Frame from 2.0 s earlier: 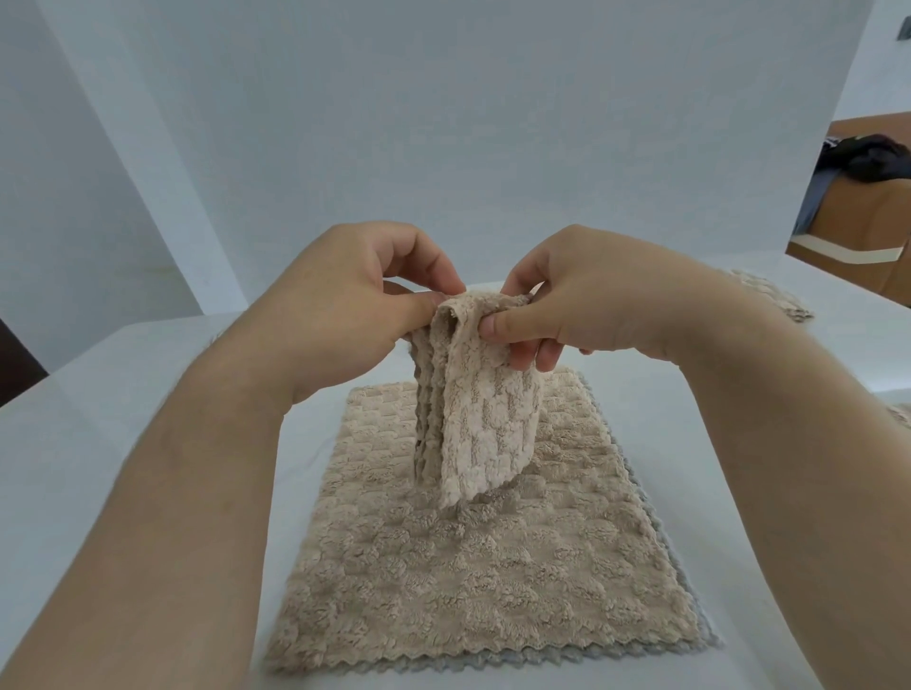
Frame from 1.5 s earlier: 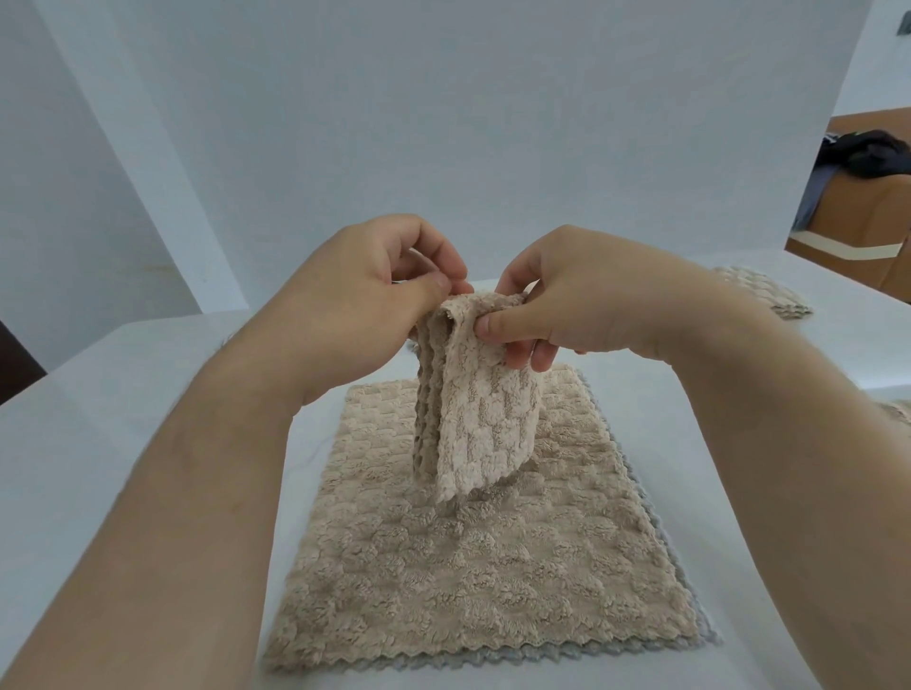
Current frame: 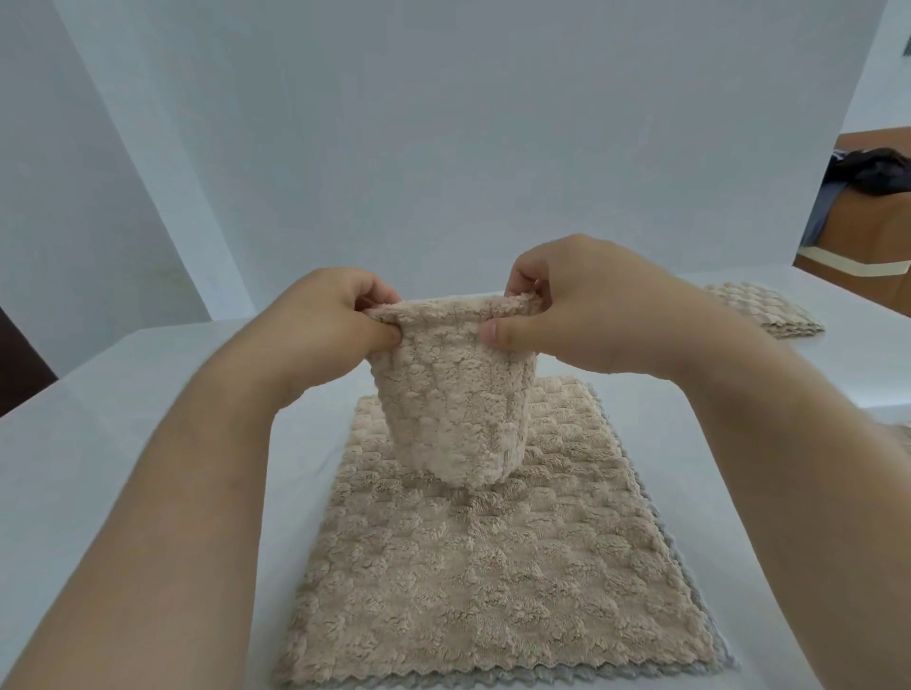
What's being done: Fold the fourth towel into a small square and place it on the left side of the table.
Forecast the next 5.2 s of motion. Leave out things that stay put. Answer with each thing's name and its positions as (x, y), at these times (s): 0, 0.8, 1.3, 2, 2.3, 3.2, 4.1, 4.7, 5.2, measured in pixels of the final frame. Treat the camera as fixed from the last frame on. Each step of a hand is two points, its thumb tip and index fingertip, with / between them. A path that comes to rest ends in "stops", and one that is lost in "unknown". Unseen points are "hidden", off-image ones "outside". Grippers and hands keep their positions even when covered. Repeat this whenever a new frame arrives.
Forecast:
beige textured towel: (455, 387) (426, 329) (442, 323) (403, 339) (423, 323) (440, 346) (434, 323) (433, 332) (432, 349)
left hand: (392, 333)/(408, 321) (371, 228)/(356, 237) (400, 245)/(404, 229) (366, 268)/(363, 271) (385, 265)/(374, 266) (424, 285)/(398, 275) (404, 289)/(378, 277) (398, 297)/(367, 278) (407, 309)/(375, 288)
right hand: (476, 324)/(517, 317) (468, 276)/(494, 309) (497, 267)/(519, 276) (454, 378)/(454, 299) (479, 336)/(472, 290) (494, 357)/(483, 311) (509, 334)/(492, 293) (514, 336)/(506, 345) (498, 331)/(484, 334)

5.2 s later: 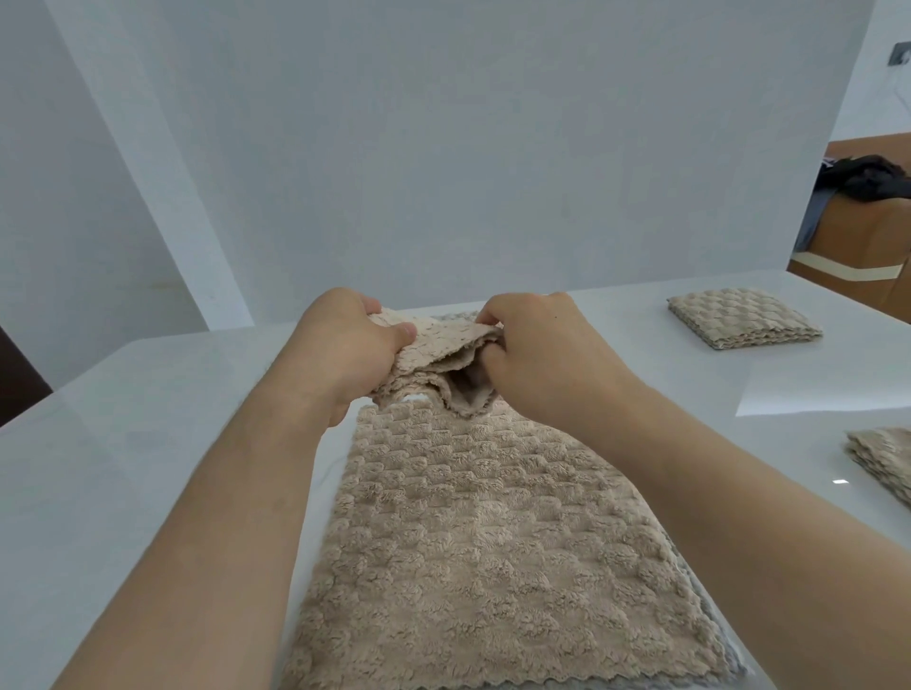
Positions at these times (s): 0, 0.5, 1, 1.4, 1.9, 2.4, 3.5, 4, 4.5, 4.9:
beige textured towel: (436, 359) (425, 352) (422, 345) (446, 360) (325, 435) (216, 412) (220, 373) (231, 376) (234, 372) (217, 368)
left hand: (411, 318)/(377, 298) (391, 315)/(364, 294) (409, 292)/(392, 257) (418, 343)/(416, 308) (281, 422)/(290, 382) (197, 408)/(202, 366) (204, 368)/(206, 345) (217, 354)/(218, 341) (215, 354)/(212, 340) (192, 366)/(187, 355)
right hand: (502, 340)/(488, 343) (508, 365)/(487, 334) (480, 345)/(469, 370) (497, 338)/(493, 370) (375, 408)/(363, 366) (227, 433)/(240, 397) (233, 367)/(247, 370) (227, 359)/(246, 339) (203, 396)/(247, 340) (222, 418)/(261, 368)

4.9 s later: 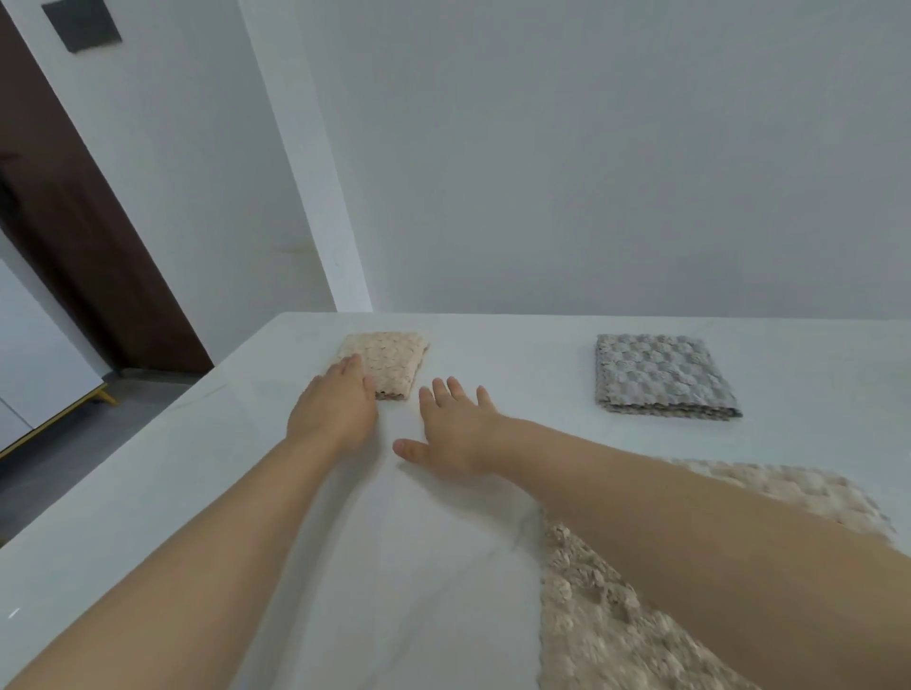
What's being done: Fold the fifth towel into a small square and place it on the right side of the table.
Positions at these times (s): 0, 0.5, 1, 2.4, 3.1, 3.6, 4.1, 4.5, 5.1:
beige textured towel: (641, 605) (641, 605) (641, 605) (701, 642) (729, 665) outside outside outside outside
left hand: (364, 372)/(353, 354) (577, 520)/(571, 481) (620, 507)/(585, 481) (666, 558)/(629, 446) (655, 642)/(678, 618) outside outside outside (811, 626)/(773, 646)
right hand: (397, 438)/(427, 380) (644, 552)/(640, 458) outside/(886, 528) outside/(831, 535) outside outside outside outside outside

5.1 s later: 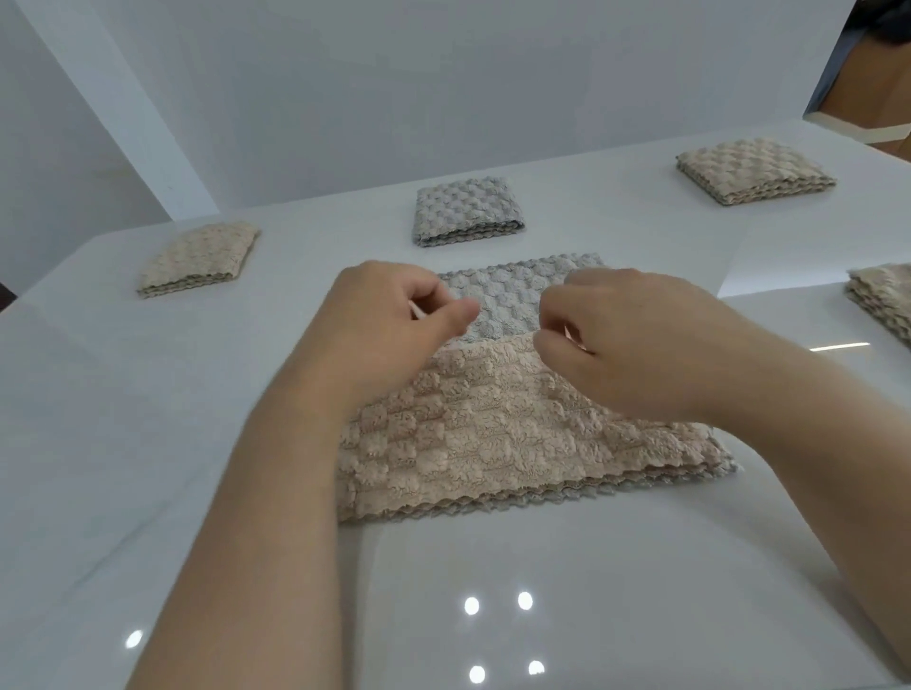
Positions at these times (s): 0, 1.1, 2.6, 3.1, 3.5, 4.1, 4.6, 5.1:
beige textured towel: (505, 427) (502, 415) (489, 225) (462, 249) (444, 222) (426, 217) (440, 204) (449, 191)
left hand: (480, 298)/(465, 324) (440, 386)/(406, 345) (429, 155)/(387, 140) (418, 194)/(412, 171) (415, 134)/(385, 100) (390, 106)/(380, 76) (415, 104)/(396, 61) (421, 77)/(375, 46)
right hand: (541, 323)/(565, 353) (548, 374)/(574, 319) (556, 178)/(564, 181) (454, 121)/(486, 198) (462, 166)/(468, 182) (419, 114)/(446, 153) (429, 88)/(455, 136) (426, 71)/(461, 112)

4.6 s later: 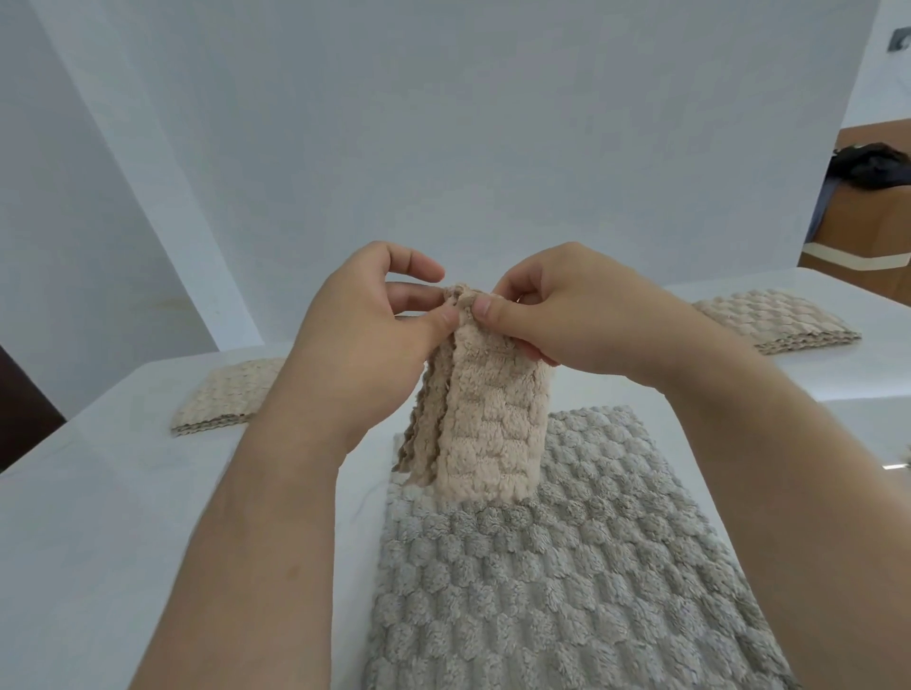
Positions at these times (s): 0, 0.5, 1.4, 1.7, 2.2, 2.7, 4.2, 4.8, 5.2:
beige textured towel: (481, 398) (490, 388) (502, 355) (496, 365) (457, 345) (445, 348) (385, 313) (382, 305) (373, 302)
left hand: (459, 307)/(443, 274) (466, 289)/(425, 262) (463, 299)/(463, 311) (435, 290)/(451, 300) (394, 242)/(403, 274) (378, 244)/(386, 273) (314, 303)/(346, 300) (289, 294)/(328, 302) (274, 291)/(313, 299)
right hand: (471, 294)/(494, 328) (470, 282)/(500, 309) (477, 247)/(522, 260) (464, 258)/(515, 268) (476, 240)/(519, 306) (479, 254)/(520, 328) (405, 364)/(438, 260) (464, 309)/(438, 230) (478, 318)/(470, 272)

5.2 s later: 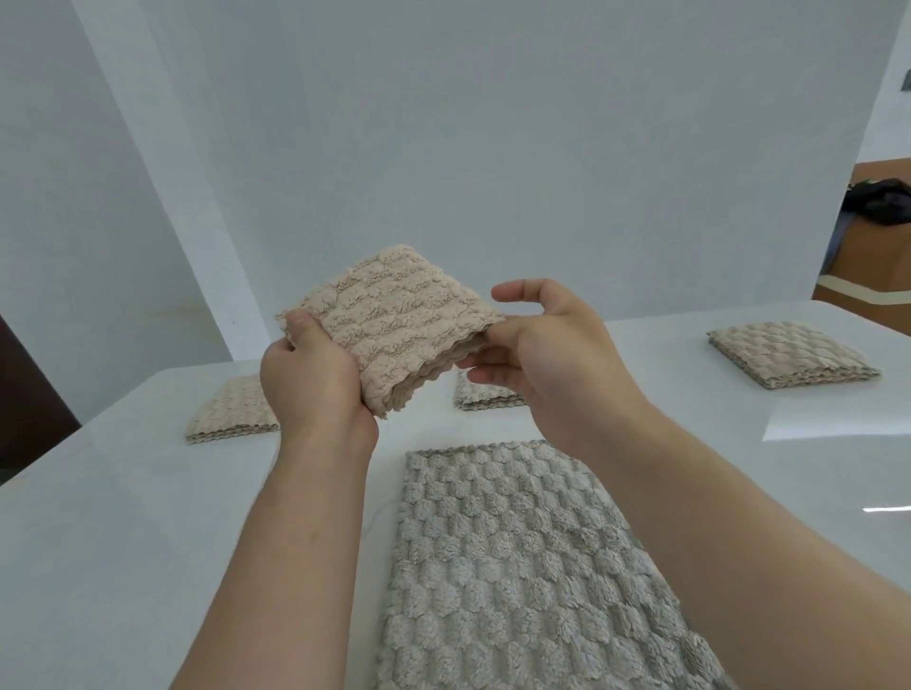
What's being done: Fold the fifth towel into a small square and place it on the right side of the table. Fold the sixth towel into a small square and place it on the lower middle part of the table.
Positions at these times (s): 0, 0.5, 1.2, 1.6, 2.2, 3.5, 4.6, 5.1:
beige textured towel: (396, 322) (416, 331) (460, 364) (439, 402) (199, 580) (77, 615) (67, 606) (67, 606)
left hand: (301, 307)/(338, 316) (322, 251)/(343, 284) (395, 296)/(392, 320) (367, 340)/(364, 371) (93, 546)/(93, 587) (34, 576)/(71, 533) (421, 493)/(406, 443) (431, 468)/(394, 460)
right hand: (498, 341)/(492, 296) (488, 310)/(461, 351) (517, 269)/(492, 322) (500, 311)/(493, 355) (242, 501)/(271, 515) (2, 624)/(86, 538) (484, 509)/(488, 426) (663, 440)/(669, 455)

